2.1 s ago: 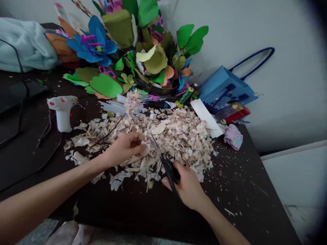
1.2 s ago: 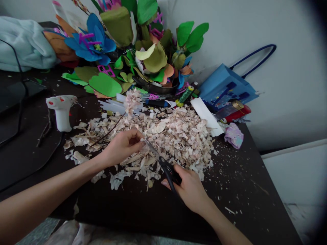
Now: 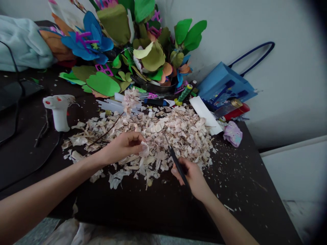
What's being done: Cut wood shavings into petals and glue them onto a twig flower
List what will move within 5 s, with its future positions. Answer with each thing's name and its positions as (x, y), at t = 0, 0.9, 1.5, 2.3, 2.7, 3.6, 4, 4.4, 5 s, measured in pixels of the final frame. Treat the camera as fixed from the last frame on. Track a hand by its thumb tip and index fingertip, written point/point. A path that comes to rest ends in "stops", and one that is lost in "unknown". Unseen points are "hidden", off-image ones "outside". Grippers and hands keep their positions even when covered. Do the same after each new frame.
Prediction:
black-handled scissors: (172, 153) (157, 129) (176, 128) (173, 128) (173, 127) (159, 164) stops
pale wood shaving petal: (145, 149) (149, 156) (151, 154) (152, 156) (151, 153) (146, 140) stops
left hand: (147, 147)/(144, 148) (150, 154)/(153, 149) (152, 149)/(155, 155) (154, 156)/(152, 153) (153, 153)/(149, 154) (147, 139)/(143, 141) stops
right hand: (170, 168)/(175, 172) (149, 152)/(154, 149) (155, 148)/(159, 145) (156, 152)/(161, 149) (160, 147)/(162, 148) (163, 184)/(159, 189) stops

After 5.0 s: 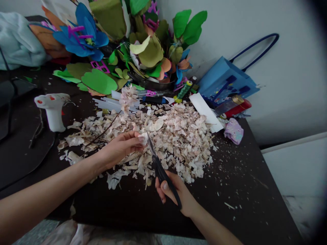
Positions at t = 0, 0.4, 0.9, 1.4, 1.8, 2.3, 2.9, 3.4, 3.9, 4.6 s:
black-handled scissors: (156, 162) (156, 161) (158, 162) (161, 165) (163, 168) (163, 168) (168, 177) (171, 158) (164, 157) hidden
pale wood shaving petal: (144, 139) (143, 139) (143, 140) (142, 142) (141, 147) (141, 152) (139, 159) (141, 148) (141, 138) (139, 131)
left hand: (144, 138)/(140, 140) (144, 138)/(140, 141) (144, 138)/(140, 141) (145, 142)/(140, 144) (143, 148)/(139, 149) (143, 152)/(138, 152) (141, 161)/(133, 160) (143, 149)/(138, 150) (140, 134)/(139, 138) (138, 130)/(140, 129)
right hand: (161, 182)/(158, 188) (159, 183)/(159, 188) (162, 184)/(164, 189) (165, 189)/(171, 191) (168, 197)/(178, 194) (172, 195)/(178, 195) (176, 200)/(185, 196) (172, 175)/(181, 177) (176, 170)/(176, 167) (142, 138)/(140, 138)

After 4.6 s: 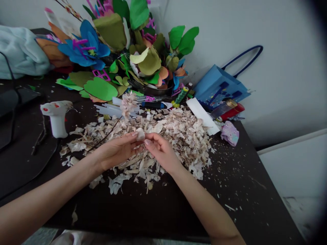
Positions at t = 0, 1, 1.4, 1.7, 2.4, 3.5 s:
pale wood shaving petal: (140, 135) (143, 137) (144, 140) (145, 140) (147, 138) (143, 127)
left hand: (139, 135)/(141, 133) (138, 129)/(141, 139) (142, 138)/(143, 142) (143, 138)/(142, 143) (134, 125)/(136, 127) unknown
right hand: (144, 142)/(141, 142) (145, 140)/(148, 141) (146, 140)/(151, 142) (146, 140)/(147, 142) (150, 137)/(153, 140) (148, 126)/(150, 133)

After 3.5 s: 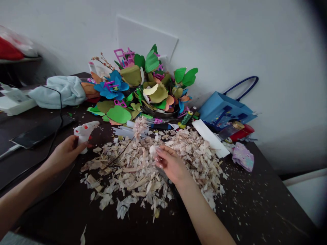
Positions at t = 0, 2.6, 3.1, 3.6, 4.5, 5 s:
pale wood shaving petal: (153, 150) (152, 155) stops
right hand: (157, 150)/(159, 155) (153, 156)/(155, 161) stops

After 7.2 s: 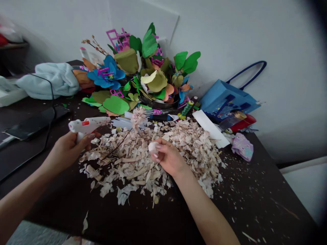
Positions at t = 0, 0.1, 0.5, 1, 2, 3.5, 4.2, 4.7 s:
pale wood shaving petal: (153, 147) (155, 146) (159, 143) (160, 142) (159, 143) (164, 140) (158, 140) (156, 140)
white hot glue gun: (87, 127) (87, 126) (87, 129) (102, 135) (82, 130) stops
twig with wood shaving flowers: (137, 121) (137, 121) (137, 121) (137, 121) (137, 121) (138, 115) (144, 123) (147, 126)
left hand: (93, 137)/(91, 143) (93, 135)/(84, 141) (94, 136)/(84, 130) (98, 139)/(90, 128) (85, 142)/(75, 134) (134, 128)/(131, 126) (138, 138)/(137, 138) (140, 139)/(139, 138)
right hand: (154, 147)/(157, 149) (156, 146)/(159, 148) (162, 143)/(164, 144) (162, 142)/(164, 143) (162, 142)/(164, 144) (166, 140)/(167, 142) (160, 141)/(162, 145) (159, 142)/(160, 146)

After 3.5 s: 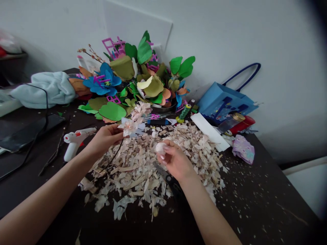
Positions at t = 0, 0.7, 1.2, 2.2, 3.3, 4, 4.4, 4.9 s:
pale wood shaving petal: (160, 148) (154, 148) (153, 148) (155, 135) (150, 165) (148, 169) (147, 167) (147, 166)
twig with wood shaving flowers: (133, 122) (140, 131) (142, 134) (153, 158) (153, 177) stops
left hand: (130, 136)/(127, 133) (134, 146)/(133, 146) (136, 147)/(135, 146) (129, 151)/(137, 153) (127, 167)/(140, 168) (129, 168)/(141, 169) (129, 164)/(141, 168) (130, 164)/(140, 168)
right hand: (163, 148)/(164, 150) (156, 149)/(159, 154) (155, 150)/(157, 154) (156, 140)/(162, 142) (153, 168)/(155, 170) (152, 171)/(156, 174) (153, 170)/(153, 172) (151, 170)/(150, 173)

